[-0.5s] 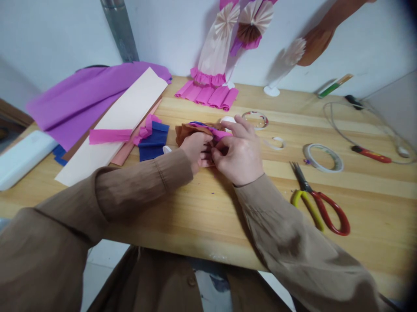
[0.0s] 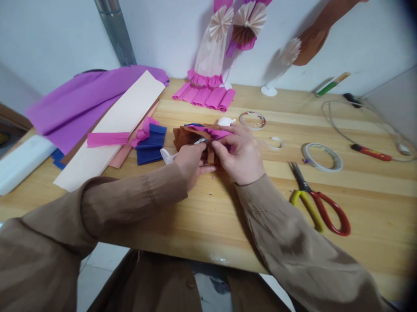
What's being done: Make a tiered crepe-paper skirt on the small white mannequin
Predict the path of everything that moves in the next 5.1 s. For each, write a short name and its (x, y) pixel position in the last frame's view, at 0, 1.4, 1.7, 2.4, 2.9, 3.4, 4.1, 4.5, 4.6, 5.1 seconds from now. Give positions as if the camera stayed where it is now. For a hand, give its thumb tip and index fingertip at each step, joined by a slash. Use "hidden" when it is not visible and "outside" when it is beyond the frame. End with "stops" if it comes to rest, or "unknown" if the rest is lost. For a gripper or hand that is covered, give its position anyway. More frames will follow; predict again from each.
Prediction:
small white mannequin with tiered brown, blue and pink skirt: (203, 134) (206, 135) (208, 136) (210, 136) (211, 136) (219, 135) (219, 139) (221, 136) stops
left hand: (209, 145)/(213, 144) (211, 140)/(215, 136) (215, 137)/(216, 131) (204, 134)/(213, 132) (210, 130)/(222, 131) (207, 121)/(225, 126) (209, 131)/(224, 135) (218, 129)/(234, 134) (217, 129)/(232, 134) (219, 129)/(231, 131)
right hand: (213, 141)/(211, 147) (225, 140)/(219, 141) (226, 141)/(219, 142) (239, 127)/(232, 123) (238, 128)/(220, 128) (264, 118)/(241, 120) (251, 131)/(241, 131) (237, 149)/(222, 143) (241, 147)/(226, 138) (230, 146)/(217, 143)

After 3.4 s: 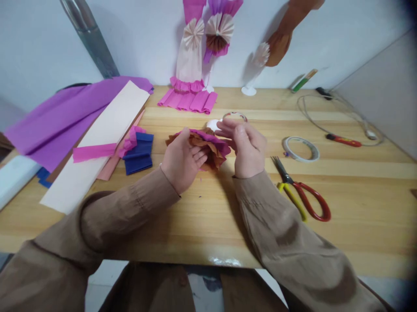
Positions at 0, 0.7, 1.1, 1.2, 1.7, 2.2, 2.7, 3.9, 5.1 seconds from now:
small white mannequin with tiered brown, blue and pink skirt: (201, 140) (202, 143) (204, 141) (203, 140) (203, 139) (205, 139) (204, 140) (191, 146) (250, 88)
left hand: (188, 128)/(205, 131) (191, 137)/(207, 139) (199, 135)/(215, 138) (199, 135)/(214, 138) (201, 134)/(211, 136) (202, 133)/(215, 135) (204, 132)/(214, 134) (171, 152)/(171, 160) (201, 150)/(202, 143)
right hand: (237, 122)/(220, 124) (230, 133)/(222, 135) (221, 151)/(206, 147) (224, 149)/(210, 142) (215, 148)/(203, 147) (217, 147)/(205, 143) (213, 145)/(204, 144) (219, 146)/(216, 137) (290, 29)/(273, 46)

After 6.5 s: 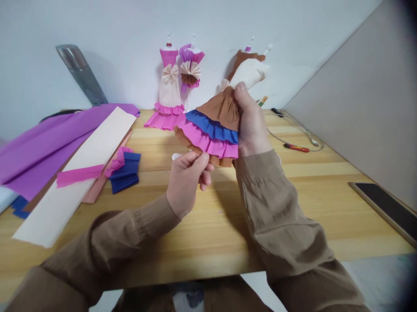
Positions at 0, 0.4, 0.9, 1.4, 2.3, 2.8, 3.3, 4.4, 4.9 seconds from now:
small white mannequin with tiered brown, blue and pink skirt: (220, 114) (221, 115) (219, 115) (214, 115) (218, 114) (217, 114) (231, 109) (236, 107) (221, 122)
left hand: (216, 151)/(205, 168) (219, 154)/(213, 171) (225, 164)/(216, 171) (222, 157)/(215, 180) (227, 165)/(216, 173) (243, 181)/(230, 206) (193, 126)/(192, 147) (219, 149)/(201, 157) (204, 153)/(198, 166)

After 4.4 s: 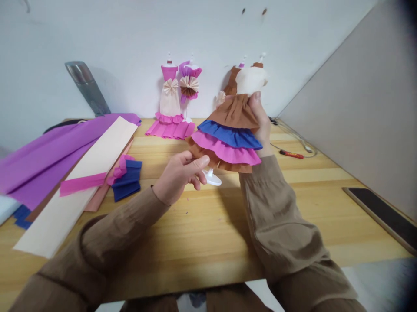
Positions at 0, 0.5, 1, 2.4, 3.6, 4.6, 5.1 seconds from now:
small white mannequin with tiered brown, blue and pink skirt: (233, 120) (220, 133) (187, 159) (180, 174) (179, 174) (182, 172) (182, 170)
left hand: (218, 159)/(202, 166) (204, 162)/(199, 175) (194, 182)/(190, 189) (177, 176)/(181, 173) (174, 168)/(175, 169) (188, 182)/(190, 177) (188, 178)/(188, 175)

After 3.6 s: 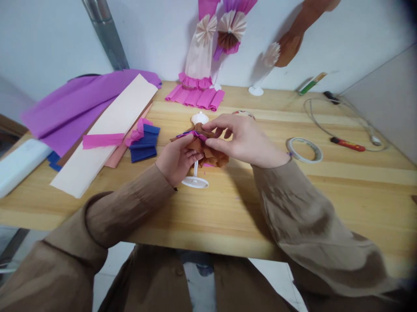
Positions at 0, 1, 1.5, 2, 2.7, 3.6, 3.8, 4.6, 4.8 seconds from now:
left hand: (195, 135)/(197, 136) (209, 153)/(212, 147) (208, 150)/(209, 146) (204, 149)/(211, 145) (211, 152)/(216, 149) (210, 157)/(212, 153) (211, 156)/(213, 151) (222, 150)/(217, 155) (223, 153)/(212, 152)
right hand: (207, 140)/(200, 136) (210, 128)/(212, 137) (214, 126)/(214, 133) (214, 126)/(221, 136) (217, 133)/(220, 142) (220, 134)/(222, 139) (219, 133)/(222, 139) (222, 141)/(230, 148) (225, 141)/(231, 145)

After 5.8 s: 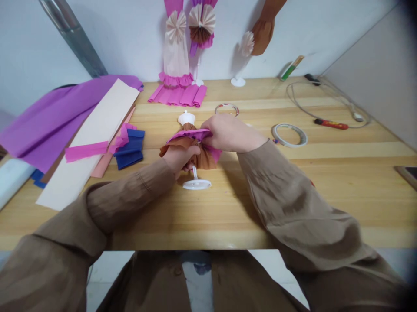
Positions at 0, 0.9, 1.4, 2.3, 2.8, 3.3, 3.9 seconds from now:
left hand: (200, 150)/(196, 148) (199, 153)/(199, 148) (196, 144)/(201, 146) (195, 148)/(204, 147) (193, 150)/(201, 142) unknown
right hand: (207, 138)/(206, 142) (204, 139)/(208, 143) (205, 140)/(212, 144) (203, 137)/(214, 146) (201, 138)/(212, 147) (201, 143)/(211, 149) (199, 143)/(204, 151)

